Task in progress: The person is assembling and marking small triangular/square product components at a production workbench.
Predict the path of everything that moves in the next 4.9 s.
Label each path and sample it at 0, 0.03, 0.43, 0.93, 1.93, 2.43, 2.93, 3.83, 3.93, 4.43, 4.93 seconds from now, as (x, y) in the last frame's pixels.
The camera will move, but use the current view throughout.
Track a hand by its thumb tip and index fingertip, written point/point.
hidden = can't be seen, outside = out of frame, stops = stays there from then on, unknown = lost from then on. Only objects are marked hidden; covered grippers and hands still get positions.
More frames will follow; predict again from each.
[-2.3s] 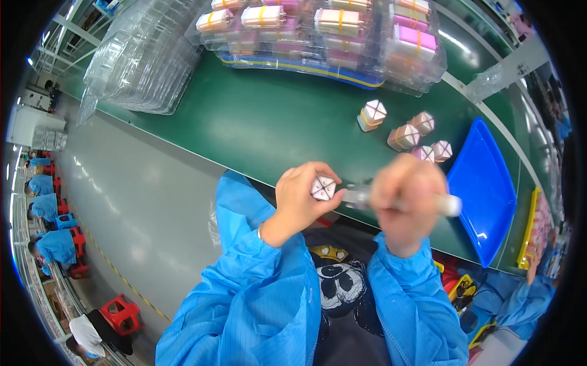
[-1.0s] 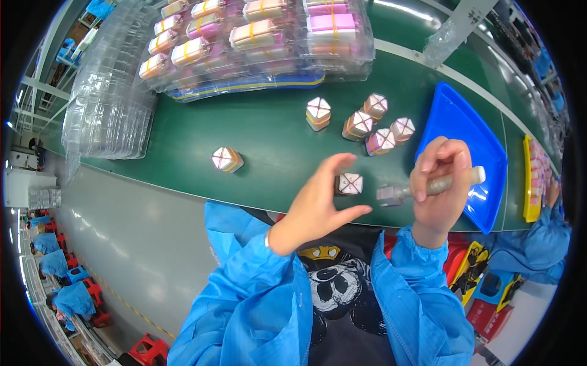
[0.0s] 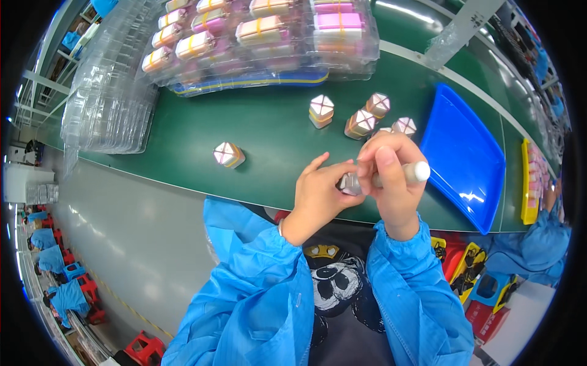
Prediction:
white-capped applicator tool: (394, 177) (392, 176) (387, 176) (381, 174) (436, 150) (395, 142) (387, 187) (398, 172) (396, 173) (391, 176) (391, 171)
banded bundle of triangular pieces: (349, 184) (348, 184) (348, 186) (344, 187) (324, 180) (313, 164) (277, 150) stops
banded bundle of triangular pieces: (381, 138) (381, 138) (381, 138) (381, 138) (381, 138) (376, 141) (361, 180) (359, 182) (359, 181) hidden hidden
left hand: (358, 191)/(355, 170) (359, 190)/(355, 169) (362, 188)/(354, 169) (358, 186)/(349, 178) (292, 147)/(333, 150) (309, 165)/(303, 143) (301, 176)/(265, 146) (375, 191)/(364, 161) stops
right hand: (377, 149)/(362, 157) (375, 150)/(360, 160) (354, 152)/(351, 166) (355, 146)/(351, 173) (414, 133)/(412, 135) (376, 146)/(388, 130) (368, 191)/(364, 156) (380, 157)/(364, 152) (371, 159)/(361, 159) (349, 160)/(366, 178) (349, 159)/(366, 176)

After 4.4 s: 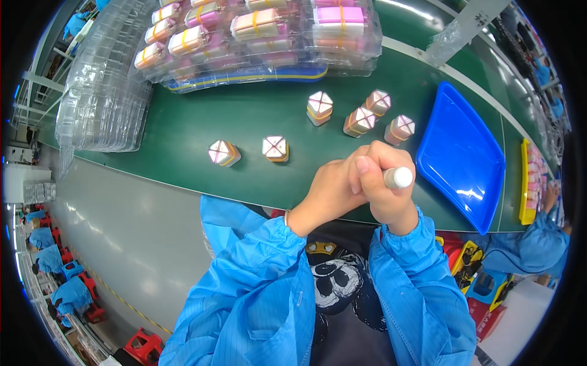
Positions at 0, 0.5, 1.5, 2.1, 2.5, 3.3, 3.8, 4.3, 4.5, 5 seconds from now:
white-capped applicator tool: (393, 178) (393, 173) (374, 122) (393, 175) (406, 175) (423, 166) (412, 169) (404, 169) (404, 165) (407, 160)
banded bundle of triangular pieces: (360, 122) (360, 122) (357, 121) (369, 170) (370, 168) (370, 174) hidden hidden hidden (384, 194)
left hand: (377, 187)/(366, 163) (374, 188)/(364, 163) (332, 167)/(327, 144) (334, 186)/(319, 155) (380, 222)/(359, 173) (382, 182)/(374, 157) (383, 178)/(372, 158) (380, 177)/(371, 158) (380, 178)/(371, 157) (359, 139)/(385, 154)
right hand: (350, 161)/(366, 179) (350, 160)/(367, 177) (363, 125)/(372, 103) (372, 180)/(378, 160) (385, 179)/(383, 150) (410, 145)/(388, 143) (371, 153)/(379, 175) (370, 149)/(376, 174) (374, 148)/(381, 171) (380, 162)/(384, 161)

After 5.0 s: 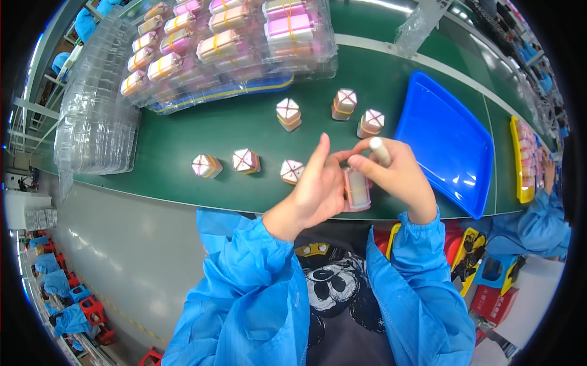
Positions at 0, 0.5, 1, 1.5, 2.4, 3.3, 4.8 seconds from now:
white-capped applicator tool: (381, 153) (402, 161) (389, 126) (389, 173) (406, 157) (398, 160) (398, 159)
banded bundle of triangular pieces: (357, 188) (345, 182) (328, 166) (309, 171) stops
banded bundle of triangular pieces: (371, 124) (371, 124) (365, 128) (359, 174) (366, 171) hidden (367, 178)
left hand: (329, 138)/(361, 150) (348, 197)/(339, 158) (324, 180)/(319, 155) (336, 199)/(323, 170) (383, 176)/(363, 143) (379, 175)/(371, 152) (356, 153)/(351, 138)
right hand: (353, 158)/(359, 157) (379, 164)/(368, 140) (367, 135)/(377, 118) (368, 188)/(363, 162) (394, 140)/(376, 136) (358, 151)/(371, 166) (372, 174)/(369, 160)

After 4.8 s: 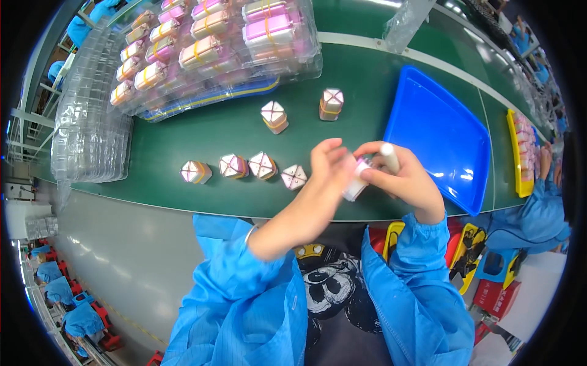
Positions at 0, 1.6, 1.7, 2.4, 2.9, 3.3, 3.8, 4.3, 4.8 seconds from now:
white-capped applicator tool: (390, 159) (405, 188) (405, 188) (399, 183) (405, 185) (390, 166) (420, 167) (411, 164) (427, 181)
banded bundle of triangular pieces: (358, 179) (367, 137) stops
banded bundle of triangular pieces: (273, 117) (359, 192) (358, 192) (357, 194) (357, 192) (352, 195) (388, 171) (380, 169) (396, 176)
banded bundle of triangular pieces: (331, 104) (331, 104) (331, 104) (331, 104) (331, 104) (331, 104) (331, 104) (339, 105) (351, 190)
left hand: (344, 155)/(341, 138) (360, 206)/(362, 179) (360, 206)/(363, 179) (361, 206)/(364, 180) (361, 206)/(363, 178) (331, 170)/(356, 176) (330, 152)/(327, 122) (334, 113)/(339, 88) (348, 204)/(356, 165)
right hand: (363, 175)/(361, 161) (379, 179)/(376, 178) (377, 181)/(375, 180) (366, 176)/(369, 184) (389, 177)/(388, 187) (365, 169)/(371, 175) (393, 184)/(393, 160) (384, 167)/(384, 148) (419, 175)/(399, 143)

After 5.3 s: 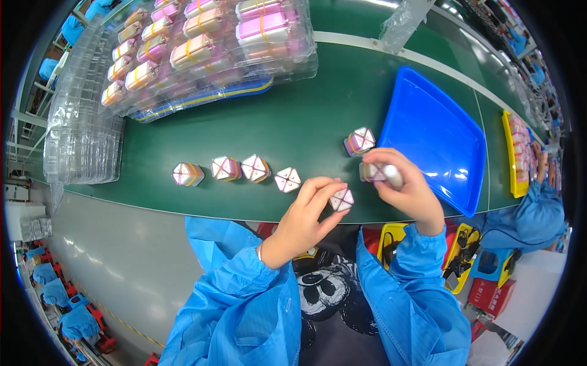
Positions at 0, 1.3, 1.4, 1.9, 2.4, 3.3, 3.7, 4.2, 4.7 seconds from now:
white-capped applicator tool: (393, 177) (374, 191) (375, 190) (417, 168) (406, 181) (410, 233) (401, 183) (421, 171) (430, 167)
banded bundle of triangular pieces: (287, 179) (287, 179) (287, 179) (287, 179) (287, 179) (282, 158) (215, 130) outside outside
banded bundle of triangular pieces: (340, 199) hidden hidden (331, 202) (358, 178) (384, 169) (369, 144) (395, 139) (407, 136)
left hand: (342, 213)/(344, 184) (342, 205)/(340, 183) (343, 206)/(341, 184) (318, 184)/(344, 183) (308, 232)/(303, 208) (293, 161)/(275, 150) (244, 121)/(211, 115) outside outside
right hand: (381, 186)/(371, 161) (332, 187)/(346, 197) (334, 184)/(349, 194) (398, 157)/(388, 165) (367, 193)/(374, 164) (384, 200)/(399, 201) (375, 171)/(387, 156) (395, 165)/(409, 148) (406, 159)/(419, 145)

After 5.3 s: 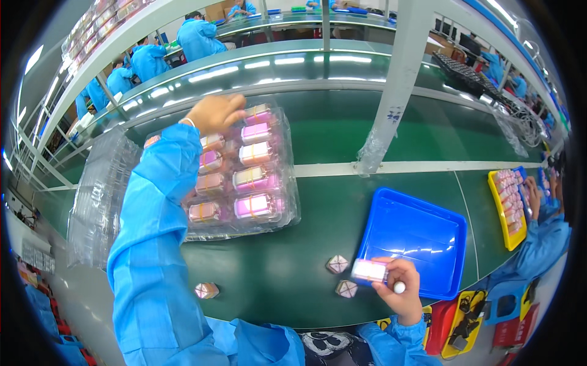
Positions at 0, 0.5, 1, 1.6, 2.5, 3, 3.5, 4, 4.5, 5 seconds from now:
white-capped applicator tool: (398, 286) (332, 302) (360, 286) (345, 284) (440, 260) (402, 269) (92, 241) (81, 231) (44, 153) (119, 160)
banded bundle of triangular pieces: (370, 271) (312, 287) (308, 284) (317, 281) stops
clear plastic blister tray: (98, 194) (98, 194) (98, 194) (98, 194) (98, 194) (98, 194) (98, 192) (95, 196) (72, 149) (172, 96)
left hand: (244, 112)/(239, 106) (227, 121)/(225, 109) (290, 129)/(280, 108) (221, 182)/(208, 150) (93, 238)/(90, 231) (89, 228)/(89, 224) (96, 253)/(98, 249) (102, 259)/(101, 255) (104, 261)/(107, 265) (99, 258)/(100, 257)
right hand: (371, 285)/(383, 269) (319, 305)/(318, 285) (314, 292)/(307, 275) (332, 284)/(329, 263) (431, 243)/(428, 236) (345, 236)/(333, 232) (97, 248)/(87, 239) (81, 250)/(84, 240) (33, 177)/(36, 161) (105, 170)/(98, 150)

